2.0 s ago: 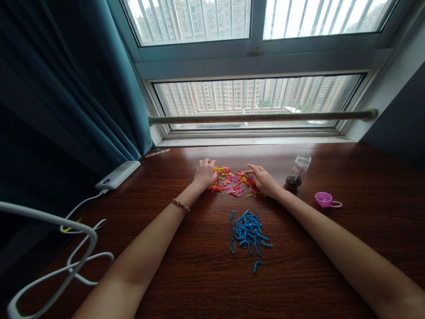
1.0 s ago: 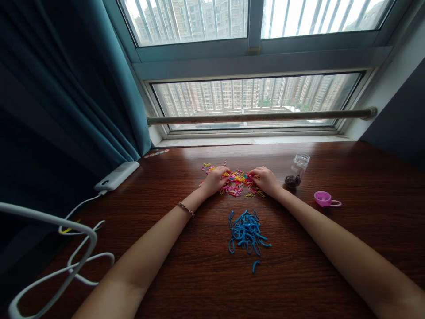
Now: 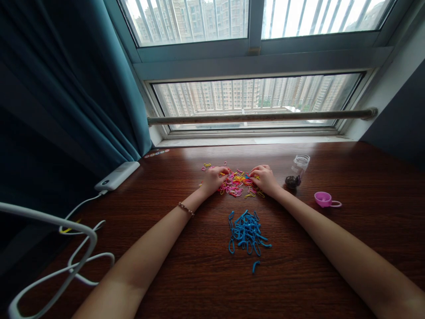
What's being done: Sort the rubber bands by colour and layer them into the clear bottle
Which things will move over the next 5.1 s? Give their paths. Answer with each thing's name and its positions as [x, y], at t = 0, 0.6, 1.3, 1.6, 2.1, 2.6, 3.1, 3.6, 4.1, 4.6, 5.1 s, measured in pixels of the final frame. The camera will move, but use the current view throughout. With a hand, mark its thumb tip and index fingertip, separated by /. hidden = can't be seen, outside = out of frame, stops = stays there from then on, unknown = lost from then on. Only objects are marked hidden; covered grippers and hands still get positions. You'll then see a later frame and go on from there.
single blue rubber band: [248, 176] [249, 172] [252, 168] [247, 210] hidden hidden hidden hidden hidden hidden hidden
single blue rubber band: hidden hidden hidden hidden [249, 174] [248, 176] [250, 171] [251, 171] [244, 195] hidden hidden
single blue rubber band: hidden hidden hidden hidden hidden hidden hidden hidden [246, 178] [248, 176] [252, 171]
left hand: [229, 175]/[230, 175] [234, 178]/[234, 177] [244, 186]/[241, 191] [238, 181]/[244, 173] [245, 187]/[248, 174] [244, 186]/[248, 176] [244, 186]/[248, 182] [240, 181]/[243, 178] [233, 175]/[234, 173] [250, 196]/[247, 201] [246, 188]/[250, 178]
right hand: [251, 178]/[250, 178] [255, 171]/[251, 172] [254, 168]/[252, 168] [252, 200]/[245, 199] [256, 174]/[249, 173] [254, 177]/[250, 178] [256, 172]/[252, 171] [254, 171]/[251, 170] [251, 193]/[245, 194] [252, 177]/[250, 178] [255, 171]/[252, 170]

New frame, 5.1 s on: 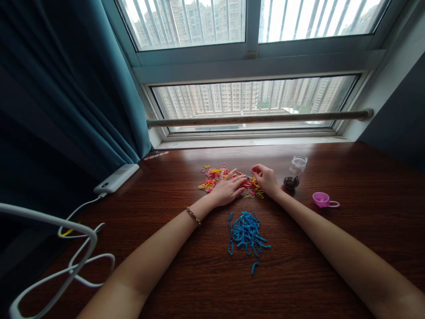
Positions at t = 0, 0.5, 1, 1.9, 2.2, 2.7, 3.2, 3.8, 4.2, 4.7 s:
single blue rubber band: [250, 172] [252, 169] [241, 186] hidden hidden hidden hidden hidden hidden hidden
single blue rubber band: hidden hidden hidden [247, 172] [243, 217] hidden hidden hidden hidden hidden
left hand: [245, 189]/[249, 180] [241, 183]/[243, 177] [231, 175]/[233, 173] [227, 172]/[227, 167] [213, 170]/[212, 165] [231, 186]/[234, 174] [222, 166]/[222, 161] [216, 160]/[218, 160] [216, 159]/[221, 160] [221, 171]/[223, 164]
right hand: [254, 172]/[251, 172] [255, 170]/[253, 170] [247, 187]/[243, 187] [249, 175]/[248, 172] [248, 212]/[241, 212] [237, 189]/[237, 176] [247, 171]/[246, 169] [252, 162]/[250, 162] [251, 163]/[247, 162] [250, 176]/[239, 172]

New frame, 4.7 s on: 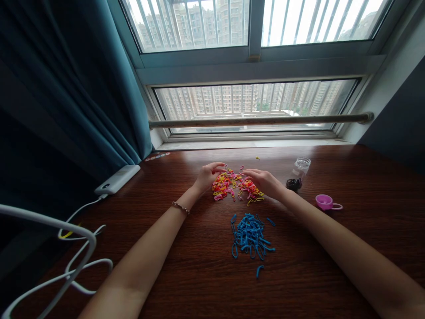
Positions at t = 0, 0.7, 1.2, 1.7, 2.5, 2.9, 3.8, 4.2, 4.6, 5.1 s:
left hand: [224, 173]/[226, 166] [222, 172]/[222, 168] [219, 166]/[221, 166] [231, 173]/[235, 171] [240, 168]/[240, 166] [235, 175]/[237, 169] [251, 194]/[255, 193] [229, 191]/[231, 193] [232, 202]/[233, 206] [235, 207]/[234, 210]
right hand: [253, 178]/[242, 174] [245, 165]/[242, 165] [239, 171]/[236, 171] [252, 184]/[256, 174] [247, 168]/[245, 166] [251, 174]/[247, 171] [261, 182]/[256, 182] [258, 199]/[252, 200] [276, 178]/[272, 171] [293, 173]/[317, 157]

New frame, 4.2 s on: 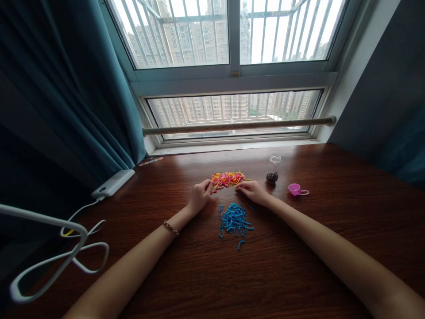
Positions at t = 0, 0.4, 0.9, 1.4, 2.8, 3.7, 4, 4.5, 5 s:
clear plastic bottle: [273, 171] [273, 171] [273, 170] [280, 180] [276, 186] stops
left hand: [216, 184]/[218, 187] [218, 193]/[219, 197] [221, 198]/[220, 201] [222, 199]/[220, 202] [223, 230]/[229, 209] [231, 217]/[232, 218] [229, 213]/[232, 214] [229, 213]/[232, 212] [235, 237]/[242, 207]
right hand: [240, 190]/[236, 191] [252, 170]/[248, 165] [268, 167]/[286, 153] [273, 180]/[290, 163] [231, 229]/[228, 216] [240, 222]/[236, 218] [242, 217]/[239, 214] [241, 217]/[238, 213] [246, 255]/[237, 207]

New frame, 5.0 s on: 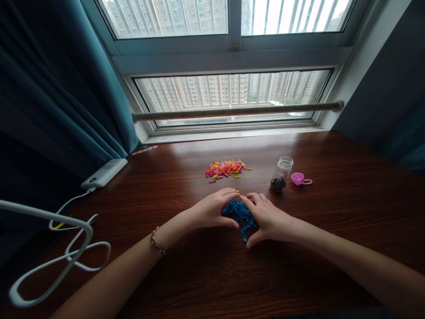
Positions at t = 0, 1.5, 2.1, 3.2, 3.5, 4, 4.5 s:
small bunch of blue rubber bands: hidden [237, 198] [225, 188] [233, 190] [234, 195] [260, 167] [288, 155]
left hand: [237, 229]/[244, 197] [238, 201]/[242, 196] [230, 191]/[231, 186] [232, 193]/[235, 190] [232, 197]/[232, 192] [232, 194]/[232, 193] [235, 199]/[235, 198]
right hand: [248, 246]/[238, 197] [241, 199]/[240, 197] [230, 196]/[221, 195] [234, 191]/[228, 189] [232, 199]/[228, 199] [261, 169]/[258, 166] [290, 154]/[290, 155]

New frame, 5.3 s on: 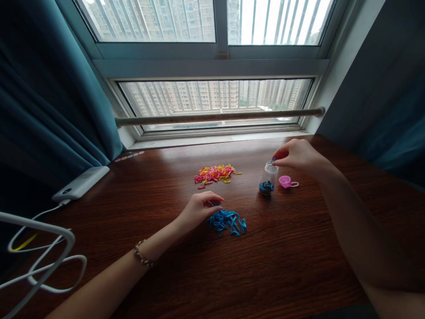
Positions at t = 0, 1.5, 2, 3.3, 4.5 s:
left hand: [222, 207]/[224, 203] [219, 224]/[216, 221] [219, 206]/[220, 200] [218, 198]/[225, 197] [215, 199]/[214, 196]
right hand: [273, 163]/[273, 163] [221, 230]/[221, 218] [219, 206]/[220, 204] [216, 206]/[219, 193] [222, 221]/[225, 212]

